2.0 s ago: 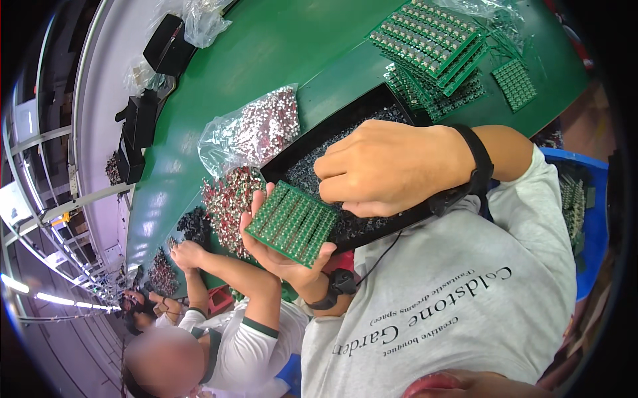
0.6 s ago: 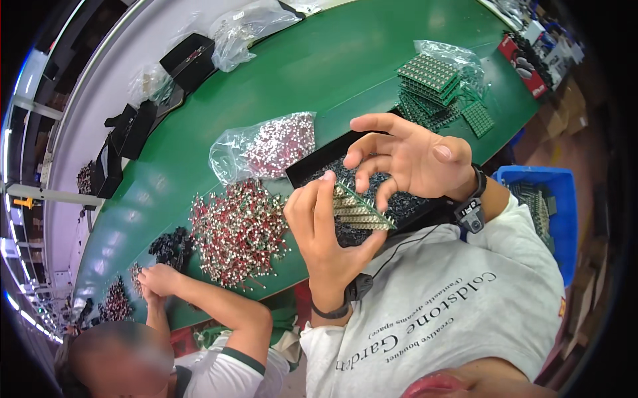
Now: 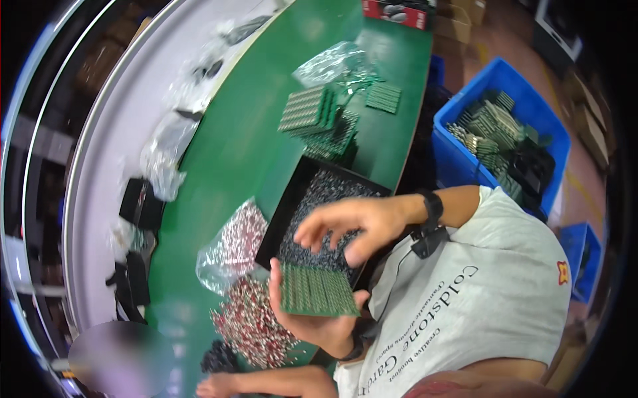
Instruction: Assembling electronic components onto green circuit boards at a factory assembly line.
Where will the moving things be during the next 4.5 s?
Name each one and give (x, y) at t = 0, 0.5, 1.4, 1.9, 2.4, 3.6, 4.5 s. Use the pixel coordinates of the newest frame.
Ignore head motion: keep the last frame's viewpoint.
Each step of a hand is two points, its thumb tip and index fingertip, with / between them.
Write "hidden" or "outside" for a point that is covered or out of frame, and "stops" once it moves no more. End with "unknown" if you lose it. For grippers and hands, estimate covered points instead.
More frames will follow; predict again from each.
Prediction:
green circuit board panel: (316, 291) (396, 131) (383, 91) stops
green circuit board panel: (304, 109) (304, 109) (304, 109) (303, 110) (304, 92) (326, 247) (335, 239)
left hand: (370, 289)/(273, 280) (390, 255)/(317, 228) (317, 280)/(271, 277) (321, 285)/(277, 279) (339, 273)/(290, 267) (365, 234)/(285, 219) (368, 228)/(294, 211)
right hand: (355, 272)/(298, 240) (407, 164)/(392, 108) (386, 106)/(376, 69) (316, 125)/(290, 85) (328, 100)/(303, 63) (328, 230)/(303, 226) (331, 220)/(312, 222)

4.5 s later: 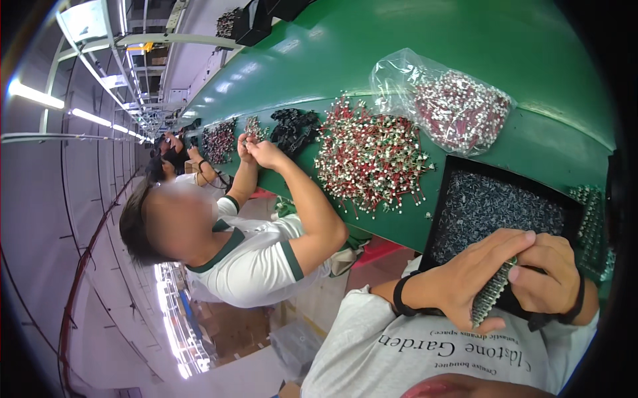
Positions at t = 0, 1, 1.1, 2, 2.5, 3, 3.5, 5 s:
green circuit board panel: (492, 291) (494, 281) (494, 280) (475, 277) (479, 284) (476, 287) (470, 303) (478, 295)
left hand: (498, 327)/(527, 234) (493, 322)/(520, 240) (493, 323)/(520, 239) (440, 294)/(506, 212) (439, 281)/(516, 252) (444, 284)/(512, 250) (431, 303)/(504, 217) (469, 287)/(513, 264)
right hand: (514, 272)/(513, 271) (504, 282)/(514, 281) (504, 283)/(513, 282) (505, 267)/(509, 262) (508, 280)/(511, 269) (506, 282)/(510, 273) (502, 289)/(503, 285) (499, 286)/(505, 282)

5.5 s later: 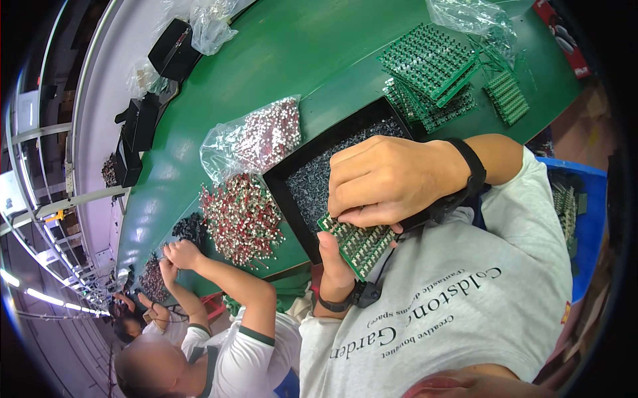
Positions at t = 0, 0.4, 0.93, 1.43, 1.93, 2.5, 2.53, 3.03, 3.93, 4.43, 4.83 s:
green circuit board panel: (360, 240) (362, 235) (367, 234) (363, 231) (338, 230) (337, 234) (338, 236) (344, 235) (340, 232) stops
left hand: (313, 234)/(367, 189) (309, 230)/(367, 186) (315, 217)/(377, 186) (313, 211)/(367, 182) (279, 235)/(332, 173) (284, 246)/(325, 183) (286, 247)/(325, 184) (294, 241)/(339, 181) (291, 238)/(333, 179) (292, 243)/(323, 184) (295, 242)/(323, 190)
right hand: (349, 216)/(345, 211) (350, 211)/(341, 204) (355, 216)/(347, 208) (350, 214)/(347, 207) (360, 198)/(348, 192) (352, 216)/(346, 210) (353, 217)/(347, 211) (362, 209)/(361, 200) (353, 214)/(350, 208) (355, 217)/(348, 211) (359, 222)/(351, 213)

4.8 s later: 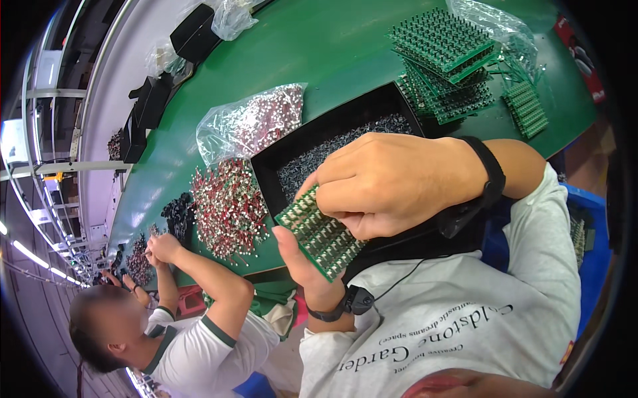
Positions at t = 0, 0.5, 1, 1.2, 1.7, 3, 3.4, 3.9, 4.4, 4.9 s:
green circuit board panel: (323, 232) (337, 237) (332, 233) (339, 238) (336, 235) (318, 224) (323, 227) stops
left hand: (269, 230)/(314, 179) (283, 234)/(329, 189) (278, 231)/(324, 181) (287, 232)/(334, 188) (288, 236)/(326, 173) (250, 241)/(298, 173) (260, 237)/(305, 172) (261, 236)/(308, 170) (268, 235)/(312, 170) (271, 235)/(309, 172)
right hand: (349, 219)/(339, 205) (346, 221)/(345, 212) (351, 215)/(352, 206) (347, 225)/(352, 218) (348, 226)/(346, 218) (353, 209)/(353, 198) (355, 221)/(355, 210) (356, 219)/(358, 204) (352, 232)/(339, 224) (349, 223)/(343, 214)

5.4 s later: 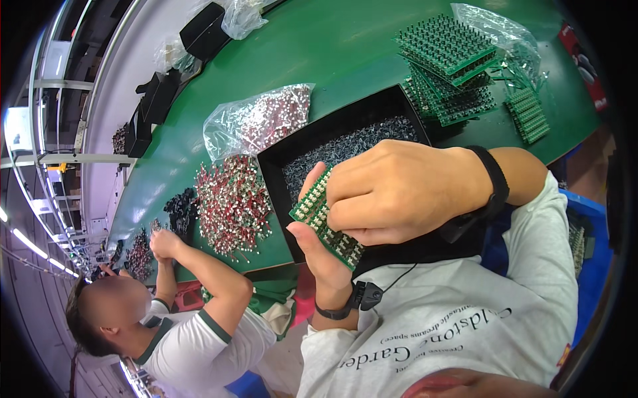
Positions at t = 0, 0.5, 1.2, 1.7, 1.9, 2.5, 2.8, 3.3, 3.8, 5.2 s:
green circuit board panel: (328, 219) (329, 219) (326, 215) (329, 222) (326, 220) (323, 220) (323, 220) (321, 222) (321, 221) (314, 219)
left hand: (279, 225)/(314, 165) (287, 223)/(313, 162) (278, 227)/(309, 164) (279, 228)/(318, 166) (276, 230)/(314, 168) (265, 229)/(304, 169) (259, 232)/(301, 168) (257, 233)/(297, 170) (257, 231)/(296, 171) (250, 236)/(290, 172)
right hand: (356, 231)/(356, 219) (354, 232)/(353, 221) (365, 247)/(356, 239) (364, 242)/(359, 233) (365, 236)/(359, 230) (365, 225)/(363, 217) (367, 218)/(363, 206) (370, 216)/(373, 203) (368, 215)/(371, 203) (368, 234)/(364, 221)

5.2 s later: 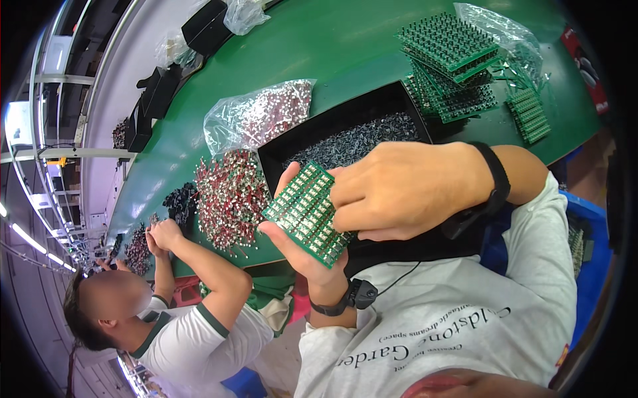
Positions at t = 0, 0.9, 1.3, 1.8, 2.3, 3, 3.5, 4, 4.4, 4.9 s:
left hand: (248, 230)/(289, 166) (249, 229)/(292, 166) (250, 225)/(294, 163) (256, 225)/(294, 165) (260, 223)/(296, 163) (260, 224)/(297, 162) (256, 226)/(293, 164) (264, 222)/(298, 162) stops
right hand: (366, 229)/(363, 217) (363, 230)/(366, 221) (363, 227)/(369, 217) (365, 244)/(360, 233) (363, 238)/(367, 224) (363, 241)/(361, 226) (367, 229)/(367, 219) (362, 251)/(357, 245) (363, 251)/(362, 242) (361, 206)/(354, 193)

